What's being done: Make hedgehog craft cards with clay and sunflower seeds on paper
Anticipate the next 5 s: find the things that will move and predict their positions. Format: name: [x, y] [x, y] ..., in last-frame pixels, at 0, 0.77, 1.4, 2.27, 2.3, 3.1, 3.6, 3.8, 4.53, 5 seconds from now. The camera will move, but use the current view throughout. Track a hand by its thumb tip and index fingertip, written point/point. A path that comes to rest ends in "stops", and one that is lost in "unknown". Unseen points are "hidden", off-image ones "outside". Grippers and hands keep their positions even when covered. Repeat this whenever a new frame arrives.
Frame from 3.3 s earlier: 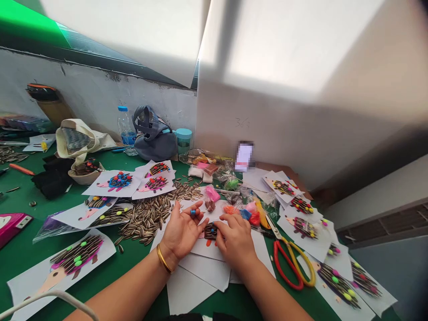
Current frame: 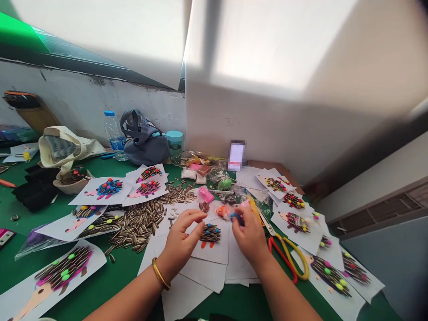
red clay in plastic wrapper: hidden [246, 209] [219, 229] [214, 231] [214, 231] [217, 232] [219, 231] [219, 231] [224, 224] [244, 213]
left hand: [205, 224]/[208, 217] [203, 222]/[207, 220] [214, 229]/[211, 227] [202, 227]/[211, 226] [202, 227]/[211, 226] [210, 232]/[212, 234] [206, 228]/[210, 229] [209, 228]/[213, 227] [205, 223]/[206, 218] [205, 221]/[204, 215]
right hand: [235, 218]/[234, 210] [253, 209]/[253, 205] [213, 238]/[216, 214] [215, 236]/[210, 221] [215, 236]/[210, 219] [219, 235]/[213, 224] [220, 233]/[214, 222] [220, 233]/[214, 222] [225, 226]/[222, 217] [251, 214]/[246, 202]

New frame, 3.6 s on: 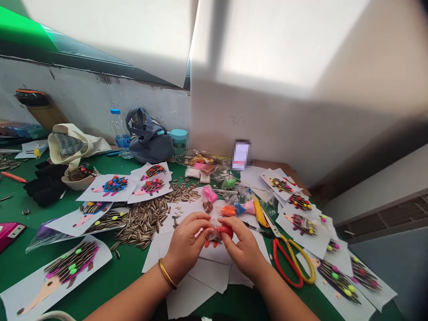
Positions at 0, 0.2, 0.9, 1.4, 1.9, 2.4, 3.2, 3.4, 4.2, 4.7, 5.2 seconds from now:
red clay in plastic wrapper: [223, 231] [223, 231] [228, 223] [248, 213] [250, 217] stops
small red clay ball: hidden hidden [210, 220] [207, 218] [217, 238] [208, 239] [195, 241] [193, 239] [193, 244] [193, 247] [190, 246]
left hand: [210, 228]/[214, 229] [213, 228]/[218, 227] [209, 222]/[210, 217] [210, 220]/[209, 215] [218, 231]/[215, 249] [193, 211]/[218, 213] [182, 207]/[207, 205] stops
right hand: [225, 233]/[218, 221] [224, 232]/[219, 222] [229, 226]/[226, 216] [256, 214]/[251, 202] [214, 241]/[211, 233] [204, 248]/[195, 242] [195, 270]/[193, 237] [191, 274]/[191, 238] [191, 279]/[190, 246] [193, 273]/[192, 246] [192, 269]/[189, 245]

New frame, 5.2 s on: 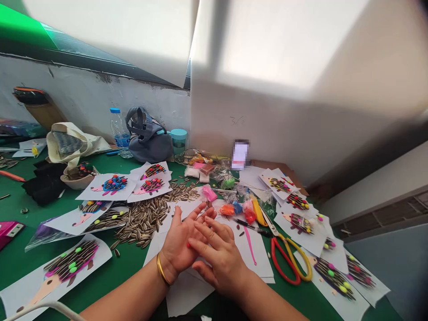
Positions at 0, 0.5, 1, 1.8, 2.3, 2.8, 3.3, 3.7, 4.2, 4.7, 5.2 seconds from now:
orange clay in plastic wrapper: [227, 210] [227, 210] [227, 210] [227, 210] [227, 210] [227, 210] [227, 210] [226, 211] [219, 218] [217, 223] [217, 224]
small red clay ball: [189, 244] [202, 238] [214, 232] [224, 234] [220, 237] [219, 237] [220, 238] [220, 238] hidden hidden hidden
left hand: [181, 205]/[205, 204] [184, 207]/[207, 206] [175, 201]/[196, 199] [175, 201]/[192, 200] [178, 202]/[193, 201] [178, 202]/[192, 201] [177, 201]/[192, 202] [178, 202]/[193, 203] [210, 222]/[209, 218] [213, 228]/[215, 224] [208, 223]/[210, 223]
right hand: [192, 267]/[188, 244] [195, 261]/[188, 246] [216, 234]/[214, 233] [227, 234]/[225, 235] [223, 238]/[221, 239] [223, 237]/[221, 239] [247, 212]/[245, 212] [230, 215]/[228, 210] [226, 223]/[222, 217] [223, 230]/[221, 228] [225, 230]/[224, 227]

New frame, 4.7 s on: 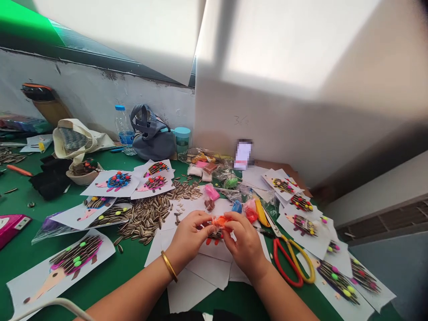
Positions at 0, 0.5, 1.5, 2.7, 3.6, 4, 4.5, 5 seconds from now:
orange clay in plastic wrapper: [220, 222] [221, 223] [223, 223] [231, 211] stops
small orange clay ball: hidden hidden [215, 222] [209, 210] [213, 231] hidden hidden hidden
left hand: [216, 226]/[218, 223] [211, 222]/[213, 222] [213, 225]/[219, 220] [208, 215]/[211, 211] [203, 211]/[220, 221] [184, 203]/[208, 202] [187, 205]/[212, 205] [184, 203]/[209, 203]
right hand: [226, 229]/[223, 227] [228, 229]/[226, 227] [228, 230]/[226, 228] [232, 218]/[231, 211] [218, 238]/[213, 233] [199, 259]/[194, 238] [194, 267]/[195, 231] [193, 273]/[192, 243]

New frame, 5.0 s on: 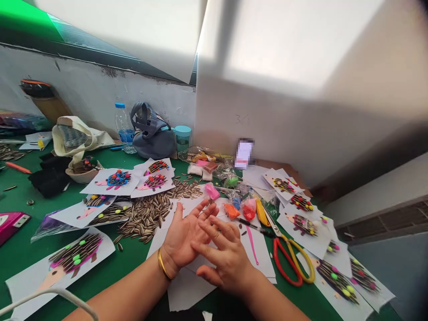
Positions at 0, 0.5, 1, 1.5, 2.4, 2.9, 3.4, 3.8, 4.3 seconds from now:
small orange clay ball: hidden [197, 237] [199, 236] [200, 238] [200, 237] [199, 237] [221, 226] [228, 220] [213, 233]
left hand: [184, 202]/[209, 201] [185, 202]/[209, 201] [185, 202]/[209, 201] [185, 202]/[209, 202] [187, 204]/[210, 205] [188, 203]/[213, 205] [185, 201]/[208, 202] [176, 197]/[195, 196] [177, 198]/[195, 198]
right hand: [193, 272]/[192, 242] [197, 263]/[196, 234] [201, 259]/[200, 235] [208, 253]/[202, 240] [194, 270]/[193, 241] [201, 253]/[198, 234] [225, 228]/[221, 225] [230, 222]/[228, 222] [216, 233]/[214, 235]

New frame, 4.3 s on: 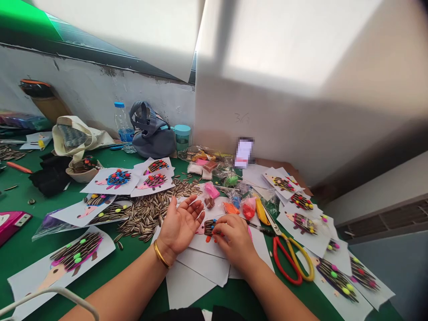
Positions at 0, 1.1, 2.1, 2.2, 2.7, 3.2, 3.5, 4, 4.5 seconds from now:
left hand: [177, 197]/[195, 197] [209, 234]/[209, 234] [207, 232]/[207, 233] [207, 232]/[207, 233] [197, 213]/[198, 216] [200, 213]/[201, 217] [203, 215]/[203, 219] [205, 216]/[208, 210] [206, 216]/[209, 213]
right hand: [216, 232]/[214, 233] [217, 232]/[215, 232] [216, 232]/[214, 232] [215, 232]/[214, 232] [241, 214]/[237, 214] [231, 216]/[235, 209] [233, 214]/[234, 208] [232, 218]/[231, 210] [254, 206]/[253, 203]

